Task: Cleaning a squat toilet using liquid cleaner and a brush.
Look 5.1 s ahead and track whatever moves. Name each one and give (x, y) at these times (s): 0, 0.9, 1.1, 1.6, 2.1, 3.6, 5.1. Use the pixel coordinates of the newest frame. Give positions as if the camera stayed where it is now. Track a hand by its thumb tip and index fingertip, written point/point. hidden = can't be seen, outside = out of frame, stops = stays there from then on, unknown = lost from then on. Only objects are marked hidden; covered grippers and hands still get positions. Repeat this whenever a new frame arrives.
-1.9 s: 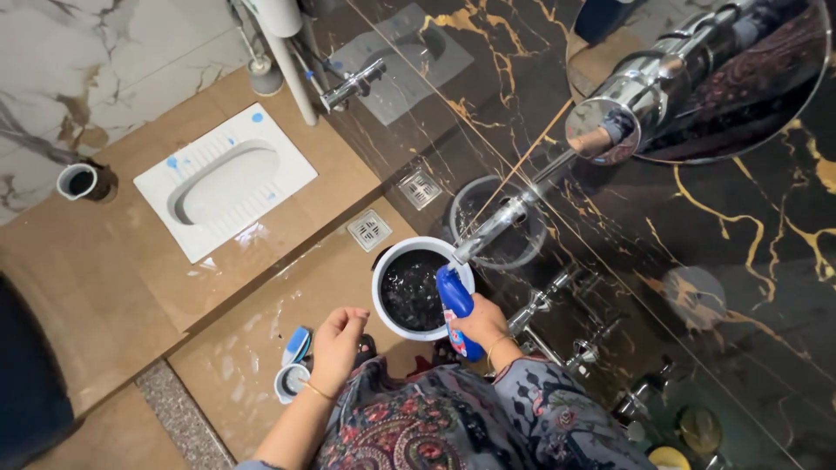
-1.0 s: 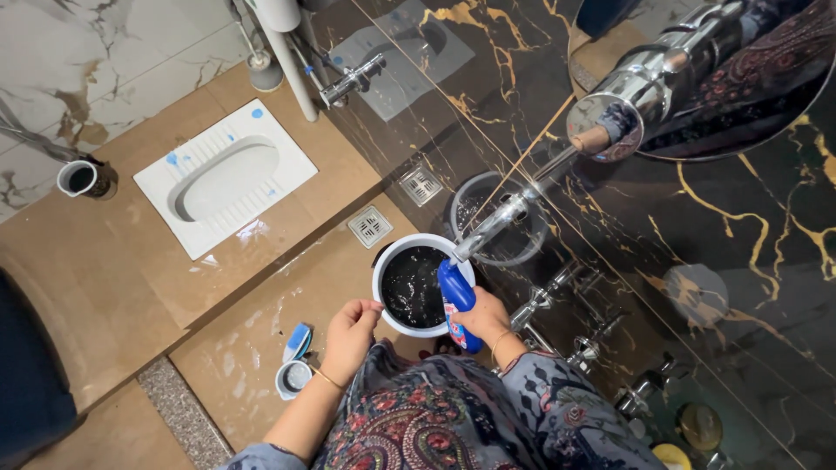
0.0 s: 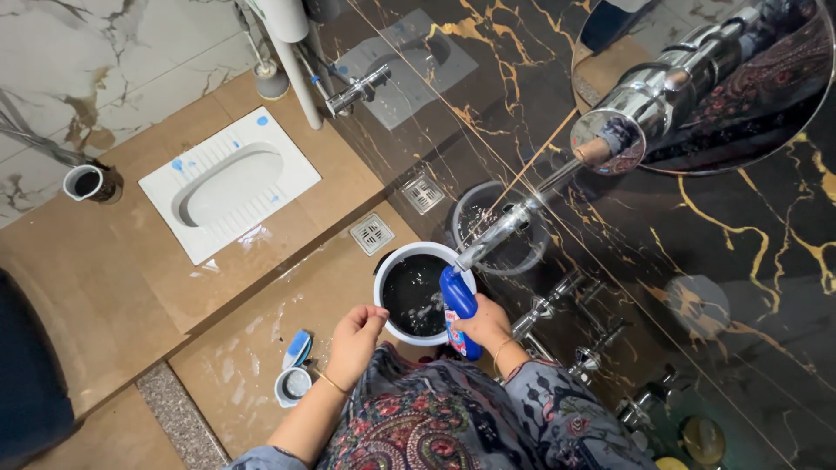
blue Harpic cleaner bottle: (460, 311) (392, 306) (387, 286) (404, 293) (383, 301) (199, 229) (131, 104)
white toilet brush: (255, 48) (255, 48) (255, 48) (255, 48) (255, 48) (255, 48) (242, 67)
chrome tap lever handle: (598, 146) (598, 146) (585, 161) (593, 179) (579, 154) hidden hidden
left hand: (380, 317)/(385, 316) (400, 345)/(401, 315) (408, 323)/(401, 296) (425, 328)/(412, 289) (408, 327)/(389, 290) (122, 404)/(134, 394) (130, 110)/(121, 118)
right hand: (454, 326)/(469, 305) (404, 344)/(398, 294) (468, 242)/(479, 207) (541, 168)/(555, 179) (540, 125)/(551, 137) (202, 264)/(202, 231) (256, 61)/(263, 50)

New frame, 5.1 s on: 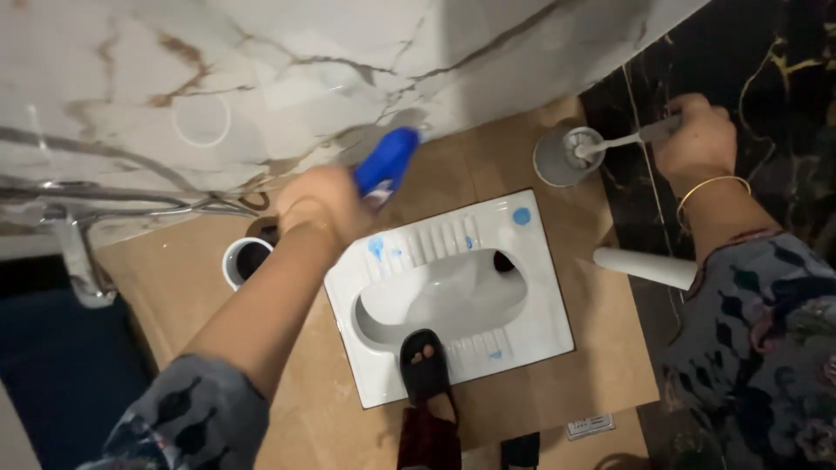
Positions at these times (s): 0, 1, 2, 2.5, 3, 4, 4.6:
blue Harpic cleaner bottle: (381, 172) (300, 358) (291, 437) (295, 434) (303, 418) (401, 412) (510, 263)
white toilet brush: (619, 141) (497, 262) (466, 286) (513, 254) (400, 195) (554, 386) (535, 313)
left hand: (378, 197)/(347, 192) (315, 370)/(295, 371) (315, 437)/(287, 422) (322, 433)/(290, 416) (332, 417)/(300, 412) (419, 437)/(390, 411) (504, 289)/(484, 278)
right hand: (650, 132)/(677, 107) (523, 314)/(538, 314) (457, 337)/(461, 335) (478, 322)/(479, 310) (420, 268)/(426, 270) (572, 448)/(584, 453) (553, 362)/(560, 373)

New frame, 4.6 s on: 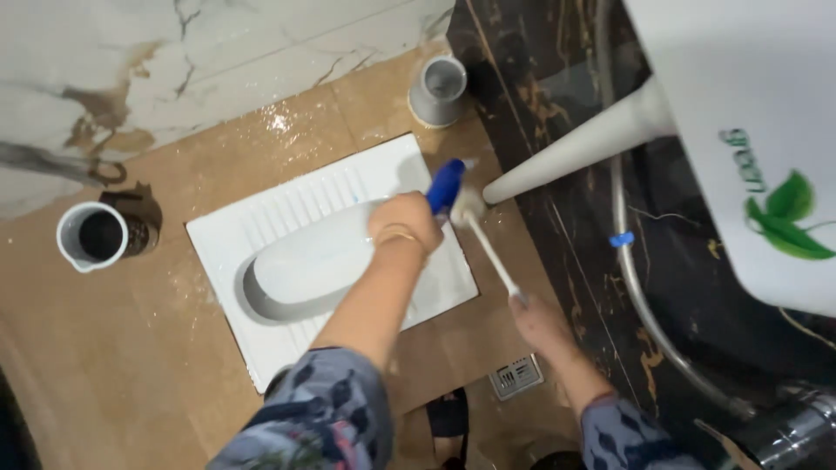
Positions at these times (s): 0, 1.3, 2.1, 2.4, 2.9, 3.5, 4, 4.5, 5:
blue Harpic cleaner bottle: (443, 192) (319, 348) (397, 359) (393, 352) (390, 360) (399, 366) (483, 376) (429, 397) outside
white toilet brush: (489, 251) (473, 211) (445, 168) (497, 332) (490, 283) (486, 248) (539, 300) (479, 347) (398, 369)
left hand: (441, 220)/(420, 215) (351, 357)/(328, 339) (418, 382)/(388, 359) (415, 374)/(388, 346) (412, 375)/(386, 353) (422, 390)/(395, 368) (486, 401)/(467, 381) (446, 424)/(415, 405) outside
right hand: (514, 296)/(524, 307) (487, 271)/(500, 275) (466, 229)/(476, 228) (522, 395)/(530, 399) (510, 344)/(519, 351) (496, 310)/(509, 315) (553, 365)/(567, 375) (527, 407)/(538, 414) (452, 415)/(465, 427)

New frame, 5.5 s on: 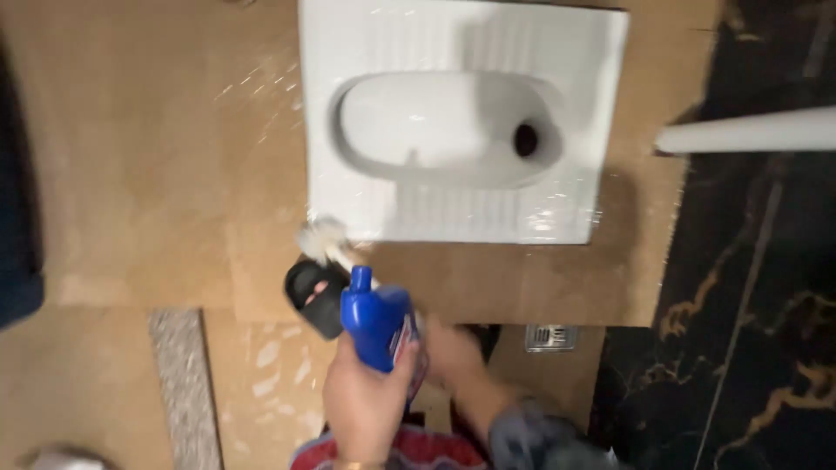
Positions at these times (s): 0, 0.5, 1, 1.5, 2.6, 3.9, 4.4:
blue Harpic cleaner bottle: (380, 325) (333, 325) (322, 324) (317, 321) (369, 427) (307, 432) (287, 434)
white toilet brush: (342, 256) (321, 218) (334, 143) (331, 227) (663, 315) (556, 326) (449, 346)
left hand: (414, 345)/(371, 326) (367, 326)/(325, 316) (356, 324)/(314, 315) (351, 335)/(312, 331) (390, 436)/(356, 432) (328, 443)/(294, 424) (312, 437)/(273, 425)
right hand: (421, 345)/(432, 320) (400, 227)/(416, 219) (385, 205)/(408, 204) (384, 322)/(391, 318) (663, 361)/(664, 388) (523, 393)/(521, 407) (481, 428)/(487, 425)

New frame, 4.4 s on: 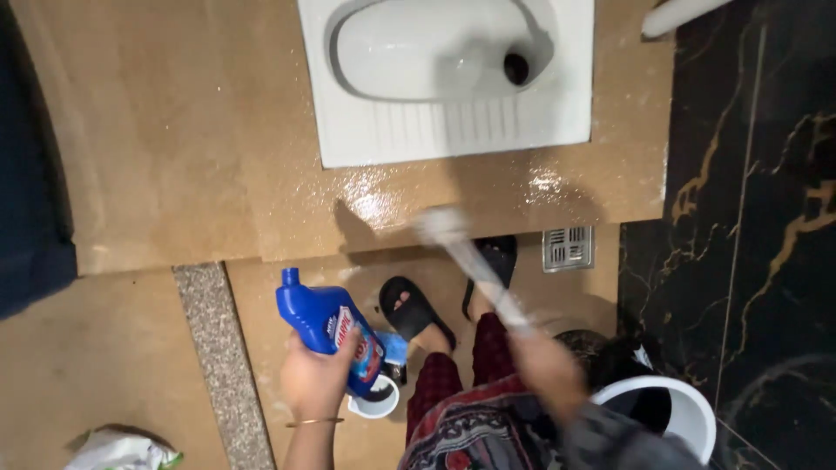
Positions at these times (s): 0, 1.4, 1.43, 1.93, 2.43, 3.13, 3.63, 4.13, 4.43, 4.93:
blue Harpic cleaner bottle: (332, 333) (382, 234) (375, 223) (372, 43) outside outside outside outside outside outside
white toilet brush: (474, 266) (376, 172) (370, 162) outside outside outside (389, 12) outside outside outside
left hand: (357, 331)/(316, 328) (411, 228)/(370, 234) (407, 217)/(367, 221) (404, 36)/(358, 46) outside outside outside outside outside outside
right hand: (516, 337)/(520, 337) (439, 199)/(452, 198) (440, 182)/(450, 178) (516, 31)/(520, 44) (357, 3)/(364, 9) (442, 80)/(447, 74) (441, 71)/(446, 72) outside/(466, 9) outside outside

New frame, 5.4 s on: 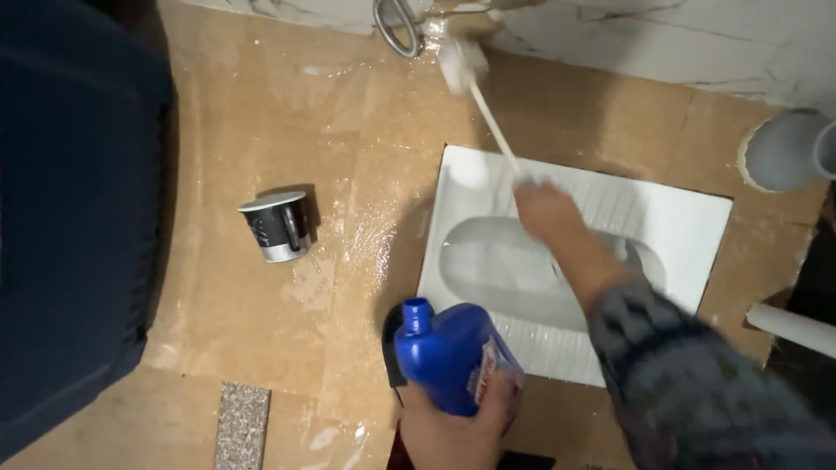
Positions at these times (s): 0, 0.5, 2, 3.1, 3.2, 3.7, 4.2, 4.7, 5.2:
blue Harpic cleaner bottle: (457, 360) (484, 346) outside outside outside (583, 424) (481, 374) (494, 351) (535, 358)
white toilet brush: (487, 115) (672, 171) (689, 420) (650, 372) (697, 351) (512, 323) (638, 337) (476, 288) (641, 319)
left hand: (505, 376)/(439, 339) (527, 380)/(474, 344) outside outside outside (609, 469)/(558, 437) (508, 410)/(461, 385) (532, 384)/(477, 353) (570, 396)/(503, 336)
right hand: (521, 204)/(523, 200) (644, 257)/(650, 249) outside (701, 429)/(704, 426) (734, 415)/(739, 409) (564, 431)/(560, 441) (667, 386)/(659, 387) (485, 342)/(476, 359) (615, 330)/(599, 338)

